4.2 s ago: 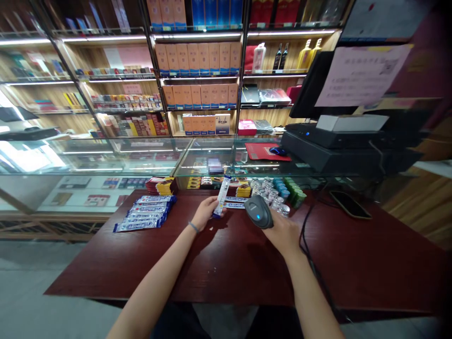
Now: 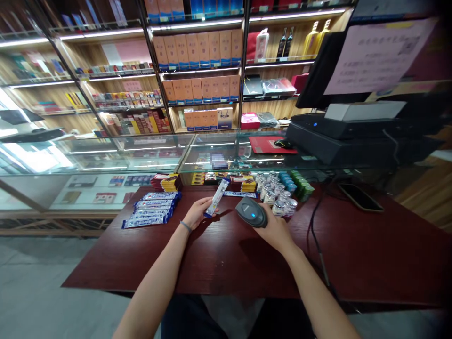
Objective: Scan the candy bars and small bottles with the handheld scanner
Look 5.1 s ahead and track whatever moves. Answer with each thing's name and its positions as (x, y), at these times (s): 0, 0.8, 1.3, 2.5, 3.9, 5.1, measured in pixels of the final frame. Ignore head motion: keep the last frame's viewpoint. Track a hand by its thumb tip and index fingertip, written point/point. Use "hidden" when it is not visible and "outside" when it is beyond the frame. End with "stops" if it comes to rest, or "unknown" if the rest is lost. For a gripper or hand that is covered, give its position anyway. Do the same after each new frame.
gray handheld barcode scanner: (251, 213) (249, 215) (239, 221) (256, 209) (258, 208) (246, 213)
blue and white candy bar: (217, 198) (193, 182) (151, 206) hidden hidden hidden
blue and white candy bar: (240, 194) (240, 194) (240, 194) (240, 194) (236, 191) (183, 193)
left hand: (214, 202)/(217, 199) (197, 188)/(195, 180) (144, 212)/(151, 203) (214, 194)/(217, 188) (233, 193)/(235, 195) (173, 201)/(177, 194)
right hand: (254, 221)/(256, 206) (253, 223)/(254, 213) (244, 227)/(242, 215) (260, 218)/(260, 208) (260, 216)/(264, 203) (250, 222)/(251, 213)

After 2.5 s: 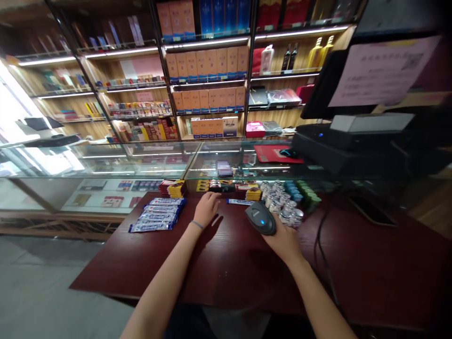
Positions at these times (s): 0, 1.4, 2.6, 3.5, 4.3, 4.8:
gray handheld barcode scanner: (261, 218) (263, 217) (251, 222) (244, 226) (269, 213) (273, 211)
blue and white candy bar: (241, 202) (241, 198) (188, 200) (159, 211) hidden hidden
left hand: (219, 201)/(221, 195) (238, 201)/(239, 203) (178, 207)/(182, 200) (152, 217)/(158, 209) (228, 201)/(233, 194) (245, 198)/(250, 187)
right hand: (265, 228)/(265, 217) (265, 226)/(269, 212) (254, 231)/(256, 222) (249, 234)/(249, 223) (269, 221)/(274, 211) (273, 220)/(278, 209)

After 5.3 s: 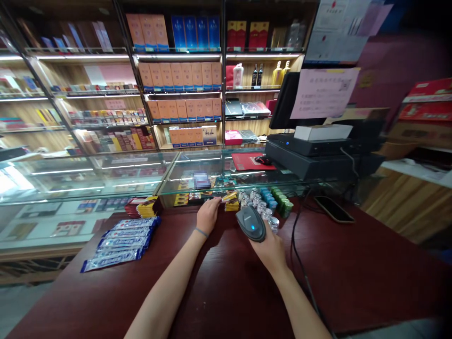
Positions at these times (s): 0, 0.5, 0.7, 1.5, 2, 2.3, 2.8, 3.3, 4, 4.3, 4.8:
gray handheld barcode scanner: (251, 224) (232, 238) (230, 241) (232, 242) (232, 242) (227, 250) (228, 247) (235, 240) (237, 240) stops
yellow and red snack packet: (227, 198) (196, 210) (196, 212) (198, 221) (188, 237) (187, 241) (186, 239) (181, 214) (168, 204) (153, 206) (129, 191)
left hand: (218, 206)/(223, 198) (193, 220)/(194, 218) (193, 220)/(194, 217) (189, 219)/(189, 210) (191, 218)/(193, 213) (191, 228)/(195, 214) (191, 224)/(191, 211) (178, 220)/(178, 197) (177, 211)/(179, 217) (160, 213)/(160, 219) (128, 189)/(129, 188)
right hand: (252, 232)/(256, 221) (239, 246)/(238, 230) (238, 250)/(234, 232) (238, 250)/(235, 235) (239, 251)/(236, 237) (236, 259)/(229, 241) (236, 257)/(232, 241) (240, 247)/(238, 237) stops

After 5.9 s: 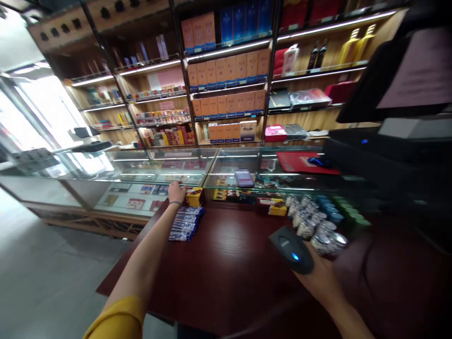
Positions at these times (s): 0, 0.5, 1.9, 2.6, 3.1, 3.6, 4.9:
gray handheld barcode scanner: (292, 250) (312, 244) (282, 248) (287, 246) (290, 248) (290, 248) (328, 241)
yellow and red snack packet: (272, 202) (272, 202) (237, 206) (229, 198) (194, 193) (193, 190) (191, 190)
left hand: (186, 185)/(182, 183) (265, 212)/(271, 202) (239, 210)/(236, 206) (228, 200)/(227, 201) (192, 196)/(197, 191) (190, 197)/(196, 192) (276, 217)/(281, 207)
right hand: (299, 260)/(295, 246) (320, 254)/(320, 240) (289, 260)/(289, 248) (293, 257)/(293, 247) (294, 257)/(295, 247) (296, 258)/(296, 246) (328, 250)/(338, 238)

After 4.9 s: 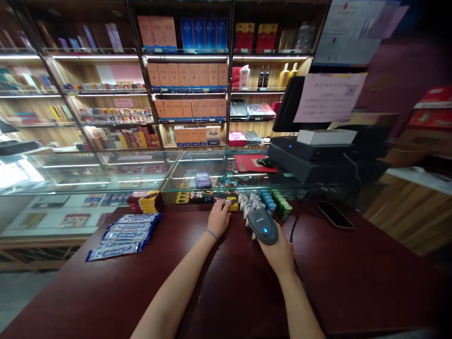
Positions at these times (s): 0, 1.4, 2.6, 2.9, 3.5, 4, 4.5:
gray handheld barcode scanner: (262, 225) (237, 234) (231, 236) (233, 236) (237, 236) (237, 236) (243, 232)
yellow and red snack packet: (229, 200) (191, 210) (191, 210) (186, 205) (144, 195) (148, 193) (144, 193)
left hand: (229, 212)/(233, 202) (191, 213)/(188, 211) (190, 212)/(188, 212) (183, 207)/(181, 206) (135, 198)/(140, 195) (147, 199)/(152, 196) (161, 199)/(164, 193)
right hand: (261, 232)/(268, 221) (241, 243)/(242, 232) (236, 244)/(238, 236) (237, 244)/(240, 233) (240, 243)/(242, 235) (241, 241)/(242, 234) (245, 238)/(249, 227)

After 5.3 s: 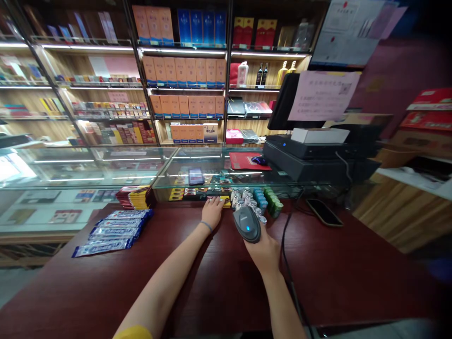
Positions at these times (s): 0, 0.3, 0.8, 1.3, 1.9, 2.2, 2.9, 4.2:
gray handheld barcode scanner: (247, 224) (247, 223) (242, 225) (220, 239) (221, 238) (221, 238) (223, 238) (236, 230)
yellow and red snack packet: (222, 199) (221, 200) (191, 206) (188, 207) (188, 206) (188, 205) (130, 191) (131, 190)
left hand: (221, 207)/(226, 201) (220, 207)/(226, 203) (190, 210)/(188, 208) (188, 210)/(184, 208) (187, 210)/(184, 208) (186, 208)/(184, 207) (127, 196)/(134, 189) (184, 205)/(189, 196)
right hand: (248, 230)/(255, 220) (249, 231)/(255, 221) (242, 233)/(251, 222) (228, 247)/(227, 230) (228, 247)/(227, 233) (227, 245)/(227, 233) (228, 245)/(229, 233) (241, 237)/(243, 224)

